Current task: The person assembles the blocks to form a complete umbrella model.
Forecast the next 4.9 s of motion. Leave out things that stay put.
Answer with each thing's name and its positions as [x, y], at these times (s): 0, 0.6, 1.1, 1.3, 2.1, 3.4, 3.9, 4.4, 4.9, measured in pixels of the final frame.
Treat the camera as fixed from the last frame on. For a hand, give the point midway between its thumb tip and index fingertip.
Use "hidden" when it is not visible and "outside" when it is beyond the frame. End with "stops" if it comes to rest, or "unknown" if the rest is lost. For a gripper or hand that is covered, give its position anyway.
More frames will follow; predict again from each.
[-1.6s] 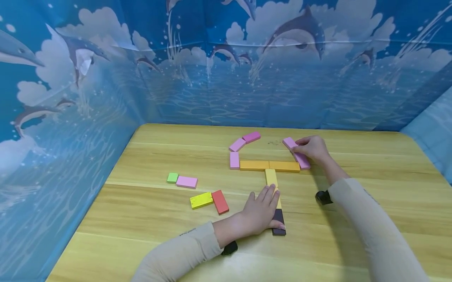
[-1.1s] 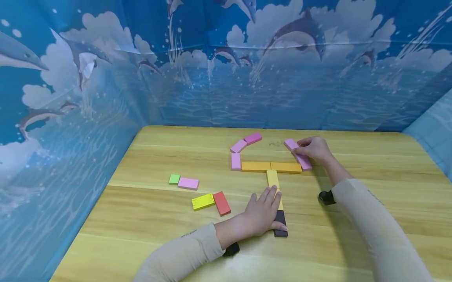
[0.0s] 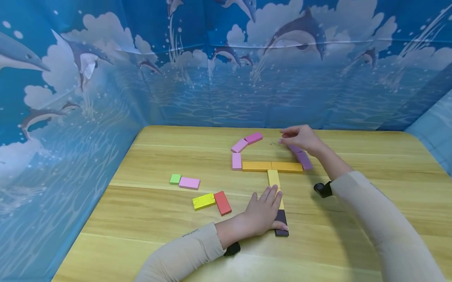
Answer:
right hand: [286, 136] [261, 140] [241, 147] [229, 153] [200, 172] [199, 185] [205, 182] [205, 180] [206, 177]

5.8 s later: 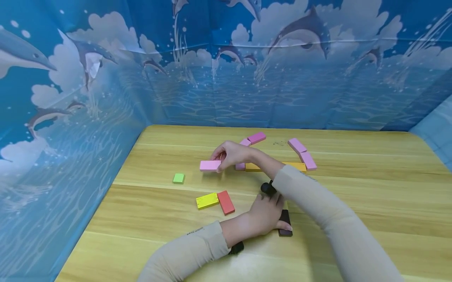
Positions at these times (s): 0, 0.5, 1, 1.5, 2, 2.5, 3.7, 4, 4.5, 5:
light pink block: [210, 166] [220, 164] [232, 163] [250, 158] [265, 153] [274, 147] [277, 135] stops
right hand: [221, 167] [232, 166] [242, 164] [261, 160] [276, 155] [283, 149] [288, 135] stops

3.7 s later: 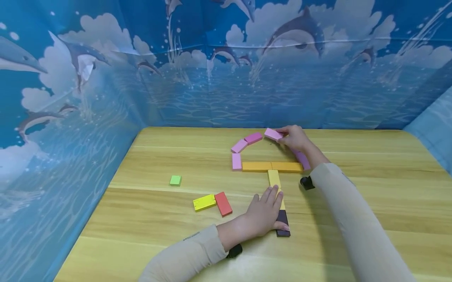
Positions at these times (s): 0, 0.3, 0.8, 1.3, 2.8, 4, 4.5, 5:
right hand: [284, 135] [285, 135] [284, 136] [284, 136] [300, 136] [301, 145] [299, 144] [297, 144]

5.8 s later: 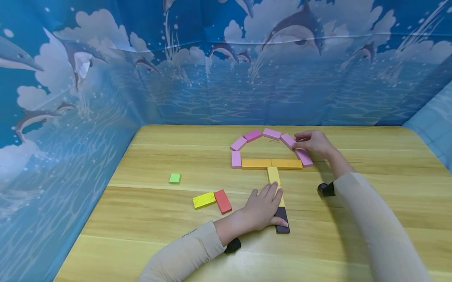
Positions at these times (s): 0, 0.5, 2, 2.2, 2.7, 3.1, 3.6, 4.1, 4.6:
right hand: [300, 141] [309, 147] [308, 150] [308, 150] [308, 150] [308, 149] [311, 140] [301, 152] [285, 192]

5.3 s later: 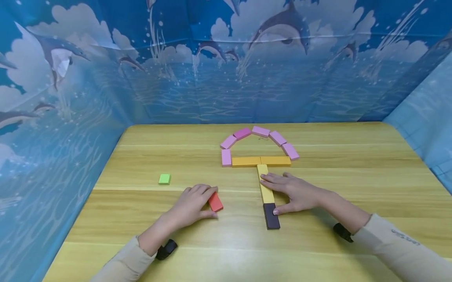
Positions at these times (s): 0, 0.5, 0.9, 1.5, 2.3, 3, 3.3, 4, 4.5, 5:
red block: [215, 202] [219, 203] [229, 209] [236, 216] [246, 224] [261, 232] [262, 232] stops
left hand: [225, 202] [229, 204] [239, 210] [246, 217] [253, 222] [265, 234] [265, 234] [267, 235] [237, 214] [206, 200]

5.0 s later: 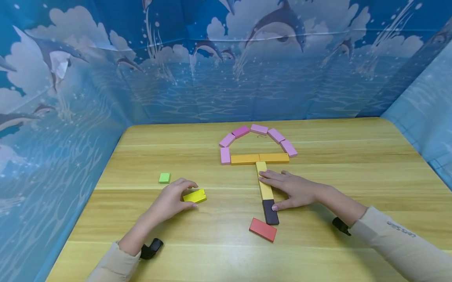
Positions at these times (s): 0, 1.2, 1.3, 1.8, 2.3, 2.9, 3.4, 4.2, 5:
bright yellow block: [195, 197] [198, 199] [199, 199] [209, 202] [227, 211] [240, 215] stops
left hand: [205, 198] [202, 202] [203, 203] [213, 205] [231, 212] [244, 212] [247, 214] [247, 213] [237, 204]

